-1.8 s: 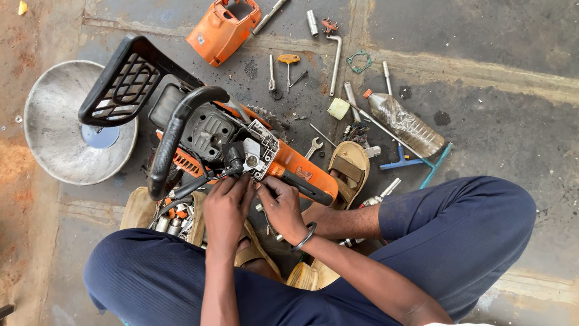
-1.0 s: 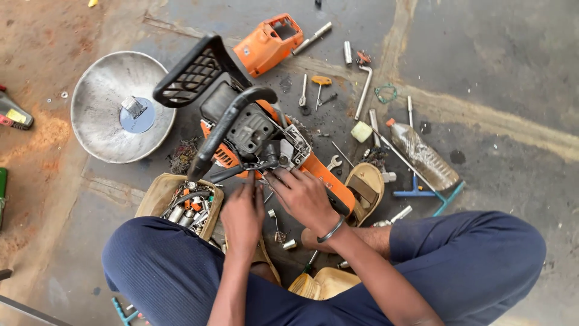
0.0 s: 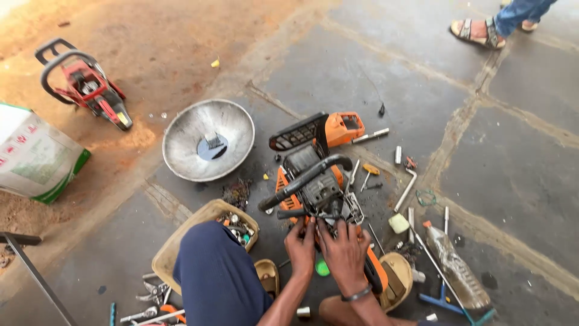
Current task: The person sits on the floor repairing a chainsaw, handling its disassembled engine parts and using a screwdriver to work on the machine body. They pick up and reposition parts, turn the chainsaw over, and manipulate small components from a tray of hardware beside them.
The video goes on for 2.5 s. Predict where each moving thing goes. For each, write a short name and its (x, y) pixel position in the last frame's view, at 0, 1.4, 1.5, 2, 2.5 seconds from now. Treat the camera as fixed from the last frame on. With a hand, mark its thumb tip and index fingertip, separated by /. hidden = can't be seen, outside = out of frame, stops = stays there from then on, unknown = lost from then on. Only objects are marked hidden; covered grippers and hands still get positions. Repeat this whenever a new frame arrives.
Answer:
left hand: (310, 221)/(308, 216) (317, 218)/(311, 216) (318, 222)/(313, 216) (318, 231)/(311, 223) (321, 229)/(313, 220)
right hand: (322, 235)/(320, 220) (324, 239)/(326, 219) (324, 240)/(326, 220) (365, 242)/(371, 222) (429, 239)/(431, 236)

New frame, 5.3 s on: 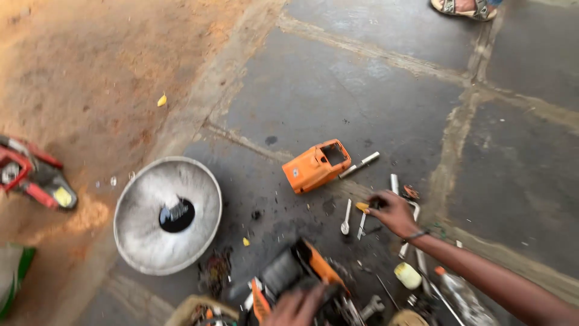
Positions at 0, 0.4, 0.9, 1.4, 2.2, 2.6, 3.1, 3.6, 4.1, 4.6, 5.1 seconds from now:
orange and black chainsaw: (303, 294) outside outside outside (298, 320) (297, 324) (303, 324) (301, 323) (300, 321) (295, 322) outside
small black rubber piece: (375, 203) outside outside outside hidden hidden hidden hidden hidden hidden hidden
left hand: outside/(317, 290) outside outside outside outside outside outside outside outside outside outside
right hand: (365, 211)/(369, 202) outside outside/(338, 321) outside outside outside outside outside outside outside outside

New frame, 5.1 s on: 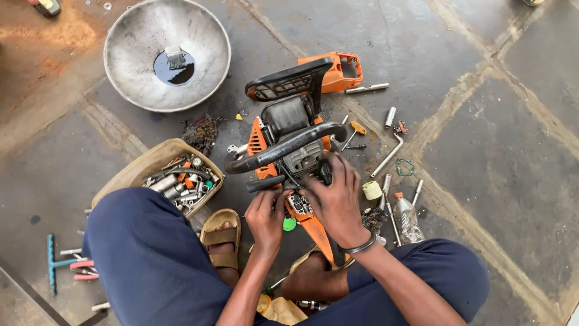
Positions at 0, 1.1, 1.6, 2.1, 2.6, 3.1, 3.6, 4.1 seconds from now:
left hand: (285, 192)/(280, 189) (289, 198)/(286, 179) (285, 198)/(284, 188) (293, 192)/(281, 174) (290, 197)/(292, 184) (295, 199)/(289, 188) (298, 197)/(285, 186) (289, 192)/(280, 177)
right hand: (305, 194)/(304, 175) (316, 203)/(304, 189) (307, 198)/(302, 192) (314, 201)/(301, 186) (318, 195)/(307, 185) (342, 188)/(335, 177) (357, 181)/(355, 172) (373, 174)/(375, 166)

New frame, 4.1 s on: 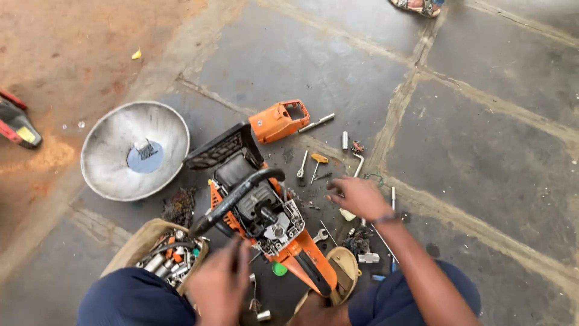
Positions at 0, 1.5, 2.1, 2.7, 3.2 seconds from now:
orange and black chainsaw: (256, 206) (264, 200) (267, 206) (264, 200) (267, 197)
orange plastic engine cover: (280, 120) (352, 155) (374, 261) (367, 271) (367, 271)
left hand: (245, 240)/(235, 229) (265, 191)/(250, 187) (261, 193)/(244, 193) (255, 198)/(240, 198) (253, 202)/(242, 193)
right hand: (330, 194)/(331, 185) (353, 184)/(361, 155) (378, 270)/(383, 267) (336, 181)/(333, 177) (342, 218)/(341, 208)

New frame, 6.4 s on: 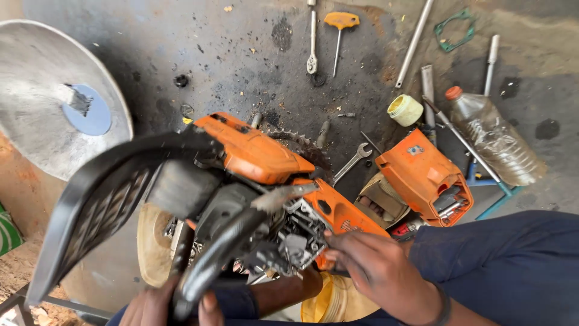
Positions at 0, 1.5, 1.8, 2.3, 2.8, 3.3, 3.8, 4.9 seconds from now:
orange and black chainsaw: (240, 217) (216, 238) (202, 269) outside outside (214, 252) outside (208, 266)
orange plastic engine cover: (425, 177) (425, 177) (425, 177) (420, 183) (469, 244) (467, 261) (381, 303) outside
small black plastic lever: (324, 243) (328, 254) hidden hidden hidden hidden hidden hidden
left hand: (197, 295)/(179, 275) (299, 260)/(304, 257) (290, 284)/(298, 277) outside outside (271, 304)/(283, 289) outside (235, 308)/(237, 302)
right hand: (332, 256)/(332, 243) (329, 263)/(339, 251) (378, 211)/(392, 188) (405, 212)/(447, 158) (448, 319)/(522, 231) outside/(486, 244) outside/(414, 286) outside

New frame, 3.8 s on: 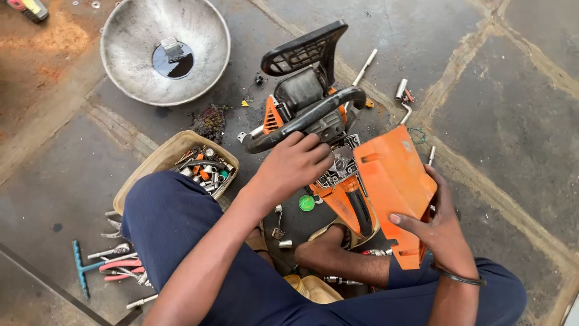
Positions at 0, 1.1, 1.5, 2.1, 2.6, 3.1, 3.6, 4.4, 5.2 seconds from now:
orange and black chainsaw: (321, 127) (318, 134) (317, 137) (320, 139) (310, 136) (313, 137) (314, 131) (319, 126) (320, 125)
orange plastic engine cover: (398, 192) (379, 193) (351, 177) (331, 158) (314, 130) (316, 131) (313, 127) (317, 125) (318, 124)
left hand: (316, 168)/(328, 156) (308, 173)/(310, 170) (313, 194)/(319, 173) (318, 227)/(332, 191) (306, 225)/(318, 181) (307, 199)/(303, 176) (290, 167)/(286, 164) (310, 171)/(308, 163) (294, 176)/(297, 150)
right hand: (395, 215)/(426, 169) (370, 219)/(413, 167) (340, 206)/(387, 148) (316, 178)/(360, 123) (306, 162)/(351, 106) (323, 196)/(364, 132) (319, 192)/(359, 142) (315, 181)/(354, 137) (316, 181)/(350, 142)

